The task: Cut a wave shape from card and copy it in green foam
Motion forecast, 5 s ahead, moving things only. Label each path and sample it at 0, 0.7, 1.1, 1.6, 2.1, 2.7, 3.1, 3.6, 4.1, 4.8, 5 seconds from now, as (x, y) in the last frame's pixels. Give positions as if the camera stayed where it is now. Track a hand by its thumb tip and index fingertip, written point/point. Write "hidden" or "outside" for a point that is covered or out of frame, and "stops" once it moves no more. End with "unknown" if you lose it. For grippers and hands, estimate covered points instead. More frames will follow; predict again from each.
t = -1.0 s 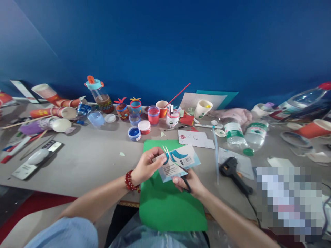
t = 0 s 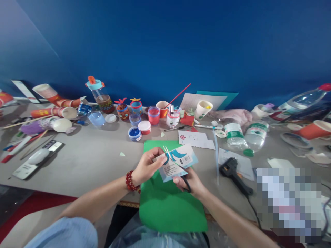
white card with blue wave print: (178, 161) (162, 136) (169, 146) (167, 160) (169, 157) stops
black-handled scissors: (180, 172) (182, 171) (198, 158) (189, 161) (184, 159) (181, 159) stops
left hand: (167, 157)/(163, 161) (149, 140)/(147, 145) (158, 148)/(156, 151) (164, 153)/(162, 155) stops
right hand: (174, 179)/(168, 170) (181, 181)/(182, 184) (179, 167)/(181, 160) (178, 164)/(180, 161) (178, 164)/(176, 160) (175, 164)/(176, 160) stops

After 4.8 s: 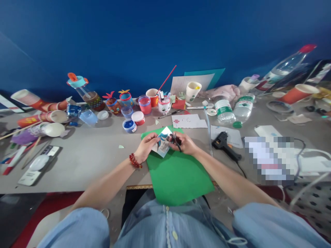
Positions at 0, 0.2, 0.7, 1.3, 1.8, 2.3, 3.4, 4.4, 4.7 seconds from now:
white card with blue wave print: (163, 141) (164, 141) (165, 137) (165, 139) (164, 131) (161, 126) (155, 129) (157, 131) (157, 131)
black-handled scissors: (175, 140) (175, 141) (180, 136) (180, 144) (183, 141) (192, 129) (173, 148) (171, 151) (171, 151)
small card offcut with printed text: hidden hidden hidden hidden (166, 147) (174, 141) (175, 137) stops
left hand: (162, 138)/(158, 142) (161, 138)/(158, 142) (162, 139)/(159, 141) (162, 138)/(161, 142) (158, 136)/(156, 140) (153, 133)/(153, 136) (158, 140)/(160, 136) (162, 142)/(164, 138) (162, 142)/(164, 138)
right hand: (170, 147)/(171, 144) (170, 146)/(171, 143) (172, 142)/(174, 139) (175, 147)/(173, 142) (175, 146)/(175, 141) (183, 134)/(186, 128) (167, 157)/(169, 156) (164, 158)/(166, 156) (164, 158)/(166, 156)

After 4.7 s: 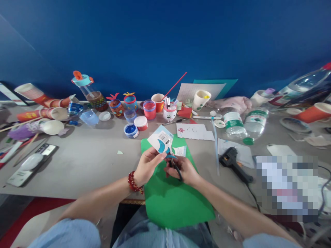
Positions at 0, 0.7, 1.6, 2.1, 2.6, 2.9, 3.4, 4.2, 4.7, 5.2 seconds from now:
right hand: (165, 172)/(167, 168) (166, 169)/(165, 164) (167, 164)/(172, 170) (168, 164)/(174, 169) (168, 164)/(175, 170) (168, 165)/(176, 172) (168, 164)/(178, 172) (167, 170)/(170, 173) stops

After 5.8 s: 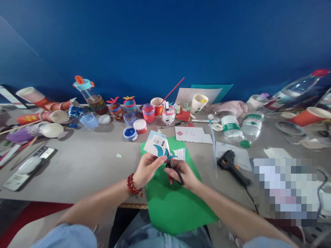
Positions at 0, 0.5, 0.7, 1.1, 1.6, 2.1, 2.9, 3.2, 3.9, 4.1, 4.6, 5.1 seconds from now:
white card with blue wave print: (157, 145) (157, 144) (157, 142) (158, 142) (159, 143) (159, 143) (161, 143) (167, 140) (167, 140) (170, 143) (169, 147) (171, 147)
left hand: (166, 157)/(167, 159) (165, 157)/(167, 157) (162, 155)/(164, 154) (162, 155)/(165, 154) (165, 157)/(166, 154) (165, 157)/(166, 155) (166, 158)/(167, 158) (160, 151)/(160, 152) (158, 149)/(157, 150) (156, 146)/(155, 144) (156, 146)/(154, 141) (159, 149)/(158, 150)
right hand: (164, 168)/(169, 174) (164, 169)/(168, 174) (165, 169)/(171, 175) (165, 169)/(166, 171) (166, 171)/(170, 173) (168, 170)/(166, 171) (168, 169)/(170, 172) (168, 167)/(175, 174) (167, 167)/(174, 175) (166, 170)/(173, 176) stops

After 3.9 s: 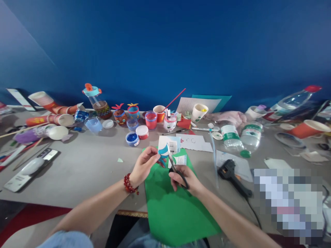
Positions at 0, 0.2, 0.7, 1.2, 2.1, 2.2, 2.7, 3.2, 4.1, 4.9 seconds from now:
white card with blue wave print: (169, 146) (171, 150) (170, 153) (172, 154) (171, 151) (171, 151) (171, 151) (171, 151) (171, 152) (172, 157)
left hand: (160, 155)/(158, 156) (158, 152)/(157, 150) (158, 152)/(155, 147) (160, 155)/(159, 156) stops

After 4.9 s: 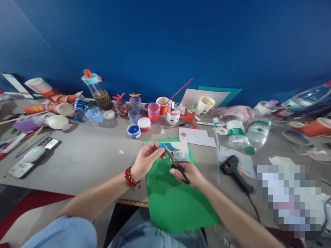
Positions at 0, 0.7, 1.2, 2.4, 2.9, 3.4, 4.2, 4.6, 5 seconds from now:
right hand: (170, 170)/(179, 177) (170, 169)/(177, 174) (170, 170)/(173, 172) (170, 171)/(165, 160) (169, 173)/(167, 168) (169, 172)/(168, 170) (169, 172)/(169, 171) (169, 172)/(170, 172) (169, 172)/(168, 170)

